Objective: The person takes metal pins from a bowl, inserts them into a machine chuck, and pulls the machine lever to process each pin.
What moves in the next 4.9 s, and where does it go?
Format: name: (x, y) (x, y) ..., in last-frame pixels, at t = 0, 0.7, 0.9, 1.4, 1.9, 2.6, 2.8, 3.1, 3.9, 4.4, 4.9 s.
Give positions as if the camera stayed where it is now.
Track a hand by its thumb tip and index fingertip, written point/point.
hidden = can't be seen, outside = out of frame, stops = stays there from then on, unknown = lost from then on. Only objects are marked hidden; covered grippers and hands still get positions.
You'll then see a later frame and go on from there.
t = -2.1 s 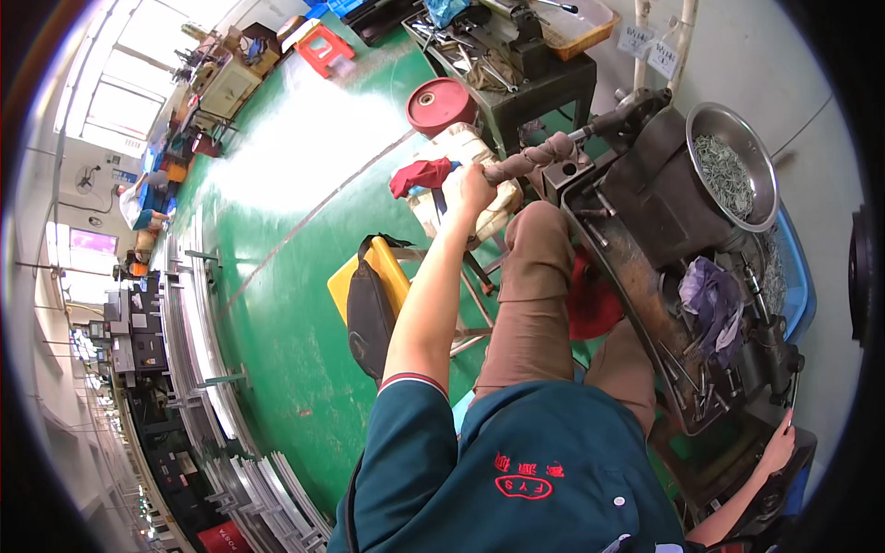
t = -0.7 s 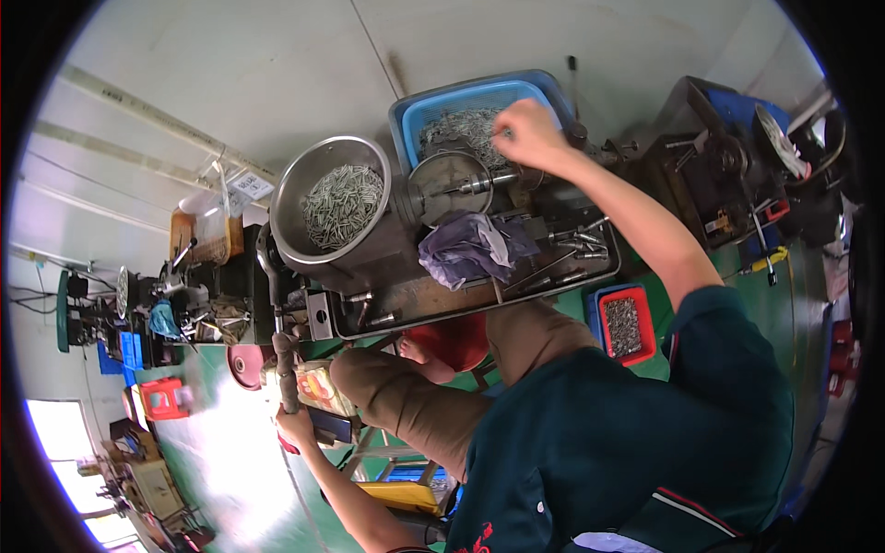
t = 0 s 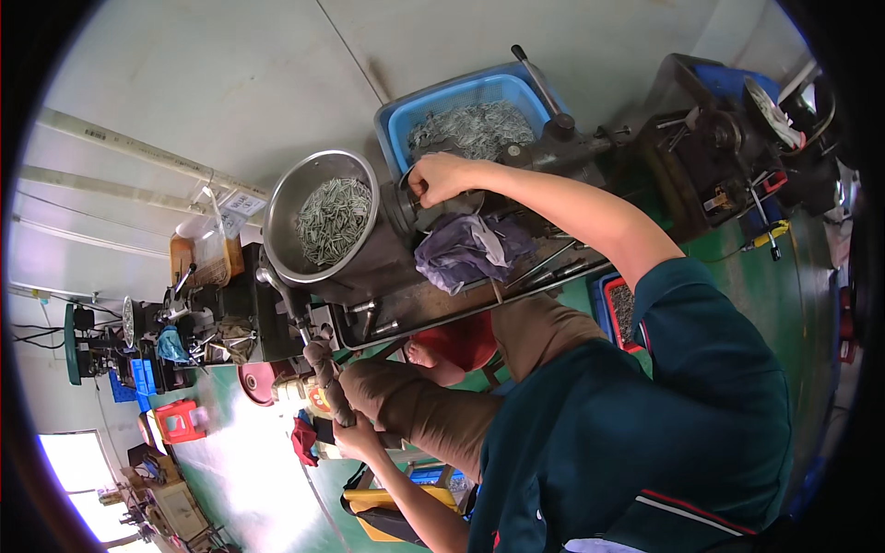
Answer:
cloth-wrapped machine lever: (326, 376) (326, 366) (328, 364) (336, 362) (337, 362) (338, 366) (337, 366) (336, 359) (320, 376) stops
left hand: (354, 412)/(342, 415) (352, 405)/(338, 407) (355, 401)/(345, 408) (362, 403)/(348, 408) (363, 404)/(351, 411) (364, 408)/(350, 413) (362, 407)/(349, 412) (361, 405)/(346, 407) (347, 410)/(340, 420) (405, 375)/(366, 371) (526, 358)/(495, 336)
right hand: (428, 201)/(426, 195) (308, 221)/(323, 198) (311, 206)/(330, 193) (332, 190)/(346, 185) (340, 185)/(351, 182) (341, 187)/(352, 187) (337, 189)/(346, 187) (337, 188)/(348, 183) (320, 208)/(331, 203) (321, 221)/(323, 205) (327, 211)/(330, 204)

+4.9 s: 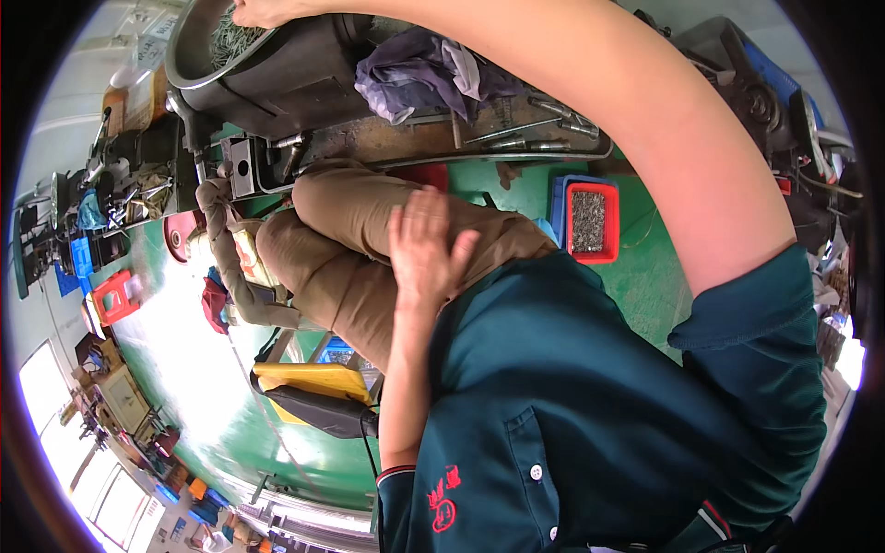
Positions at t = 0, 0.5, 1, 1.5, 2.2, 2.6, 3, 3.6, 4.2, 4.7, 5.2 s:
cloth-wrapped machine lever: (220, 232) (220, 232) (220, 232) (220, 232) (232, 222) (235, 215) (237, 217) (236, 212) (237, 214) (214, 218) (207, 220)
small metal pin: hidden hidden hidden hidden outside outside (391, 12) (389, 16) (388, 9) (386, 8) hidden
left hand: (473, 233)/(440, 195) (421, 213)/(389, 184) (456, 234)/(441, 203) (452, 232)/(439, 205) (253, 271)/(221, 274) (257, 265)/(243, 271) (261, 267)/(244, 272) (259, 267)/(242, 267) (260, 265)/(245, 268) (221, 275)/(217, 273) (214, 272)/(210, 273)
right hand: (251, 5)/outside outside (250, 3)/outside outside outside outside (401, 14)/(398, 6) (403, 14)/(397, 9) (397, 14)/(402, 1) (391, 10)/outside outside

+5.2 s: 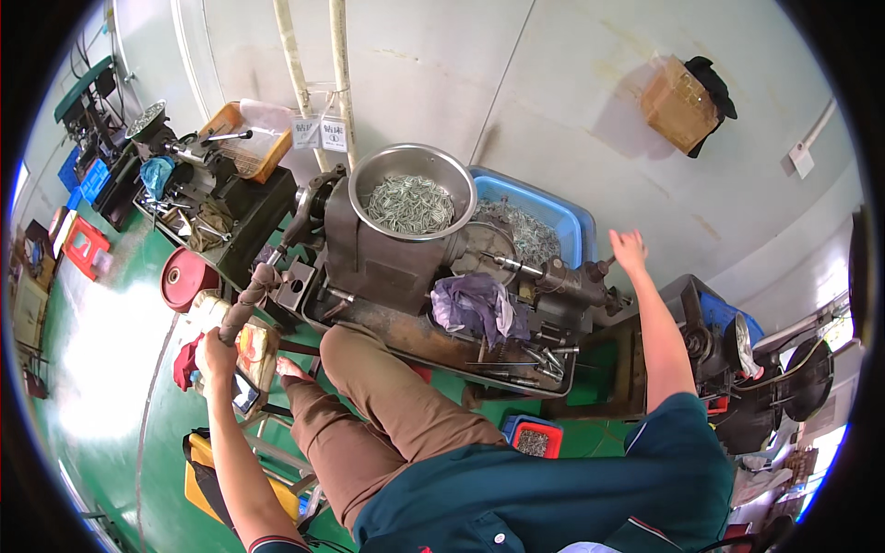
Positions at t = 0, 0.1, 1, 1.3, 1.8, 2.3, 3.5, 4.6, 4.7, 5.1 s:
cloth-wrapped machine lever: (249, 297) (250, 298) (246, 298) (246, 296) (249, 296) (271, 288) (284, 317) stops
steel lever with black grip: (613, 259) (624, 270) (622, 291) (619, 290) (601, 234) stops
small metal pin: hidden hidden hidden hidden hidden hidden hidden (440, 180) (451, 180) (470, 203)
left hand: (228, 339)/(222, 336) (227, 340)/(222, 337) (225, 339)/(218, 331) (223, 340)/(216, 331) (224, 338)/(216, 328) (242, 338)/(242, 342) (276, 366)/(266, 366) stops
right hand: (611, 235)/(618, 242) (629, 259)/(635, 265) (630, 302)/(643, 317) (629, 302)/(642, 317) (551, 237)/(555, 233) (496, 235)/(494, 234) (423, 217)/(431, 199) (446, 183)/(445, 177) (456, 182)/(453, 178) (477, 202)/(477, 197)

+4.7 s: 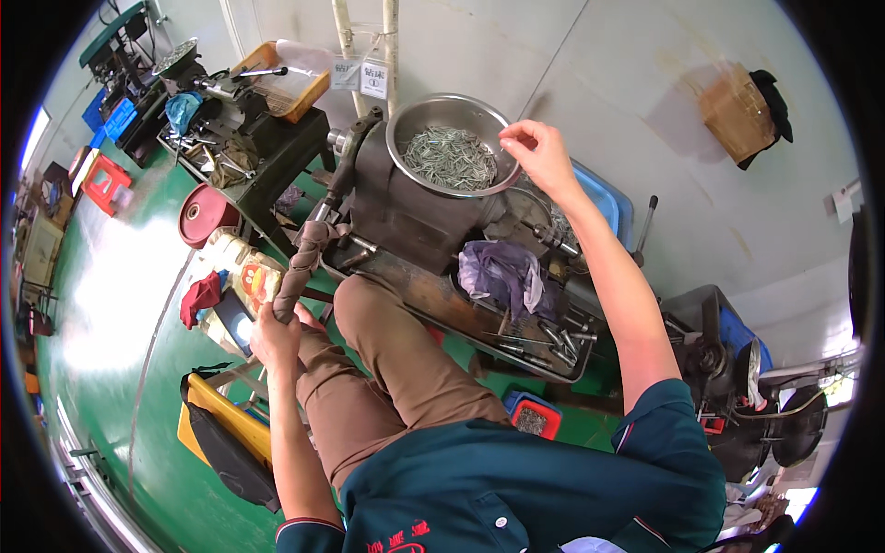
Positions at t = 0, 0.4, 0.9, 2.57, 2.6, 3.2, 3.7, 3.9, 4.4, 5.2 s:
cloth-wrapped machine lever: (301, 263) (301, 263) (304, 262) (278, 248) (276, 246) (270, 239) stops
steel lever with black grip: (647, 223) (647, 223) (647, 223) (647, 223) (647, 223) (650, 250) (656, 291) (655, 290) (652, 290) (644, 224)
small metal pin: (499, 141) (516, 169) (513, 207) (508, 213) (506, 212) hidden hidden hidden hidden hidden
left hand: (288, 310)/(276, 309) (288, 310)/(275, 309) (290, 309)/(277, 308) (259, 298)/(252, 289) (252, 293)/(246, 284) (242, 281)/(237, 276) stops
right hand: (504, 144)/(502, 140) (525, 168)/(525, 163) (517, 212)/(517, 207) (509, 213)/(518, 210) (510, 213)/(517, 210) (650, 226)/(656, 231) (664, 303)/(674, 321) (663, 305)/(672, 323) (662, 305)/(671, 324) (602, 221)/(607, 218)

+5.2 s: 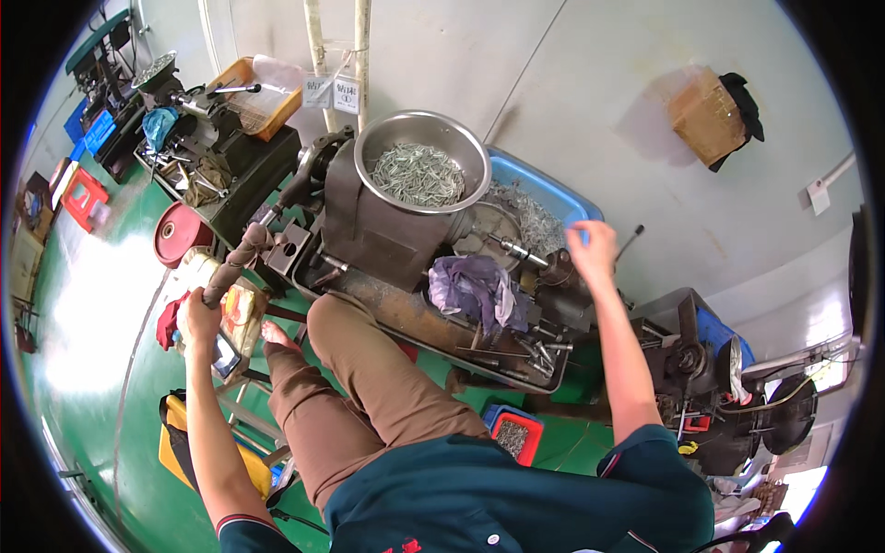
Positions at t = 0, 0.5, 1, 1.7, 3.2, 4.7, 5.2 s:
cloth-wrapped machine lever: (238, 259) (250, 269) (275, 280) (273, 281) (271, 281) (270, 281) (250, 270)
small metal pin: hidden hidden hidden (476, 228) (504, 158) (474, 229) (475, 225)
left hand: (213, 301)/(206, 297) (229, 316)/(222, 313) (264, 331)/(249, 328) (260, 333)/(248, 327) (258, 332)/(247, 329) (257, 332)/(244, 322) (229, 315)/(220, 311)
right hand: (572, 231)/(577, 228) (480, 231)/(482, 228) (505, 220)/(505, 216) (484, 232)/(483, 230) (506, 149)/(506, 149) (479, 229)/(480, 223) (476, 229)/(487, 222)

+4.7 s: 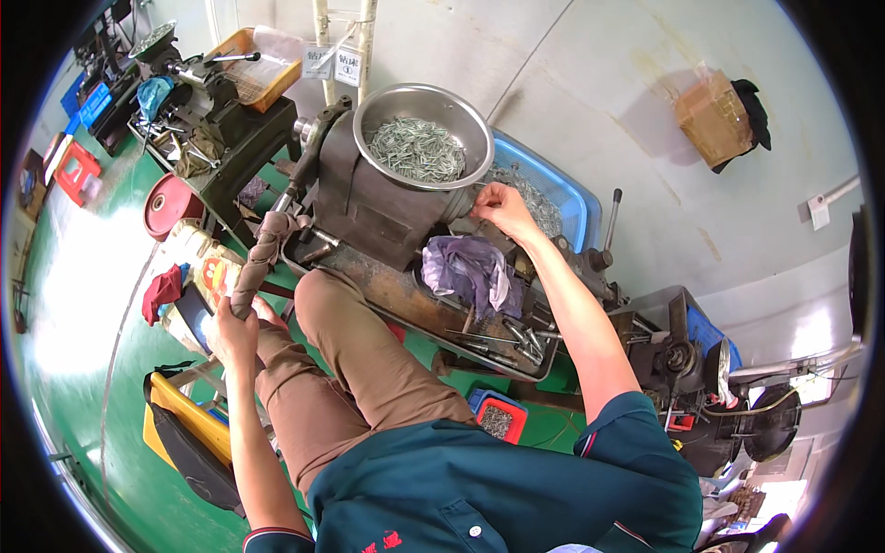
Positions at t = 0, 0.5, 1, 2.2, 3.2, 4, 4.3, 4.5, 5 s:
cloth-wrapped machine lever: (260, 254) (240, 243) (228, 228) (224, 232) (224, 230) (262, 255) (254, 261) (251, 264) (243, 272)
steel lever with black grip: (613, 220) (613, 220) (613, 220) (623, 289) (623, 257) (614, 220) stops
left hand: (244, 307)/(231, 296) (216, 288)/(207, 284) (197, 271)/(190, 265) (196, 272)/(189, 268) (198, 271)/(190, 264) (249, 310)/(233, 299) (242, 314)/(225, 306) (239, 318)/(224, 313) (241, 317)/(221, 316)
right hand: (477, 211)/(479, 204) (474, 210)/(485, 204) (568, 186)/(576, 190) (630, 305)/(640, 323) (628, 252)/(642, 246) (488, 214)/(490, 213) (478, 218)/(480, 212) stops

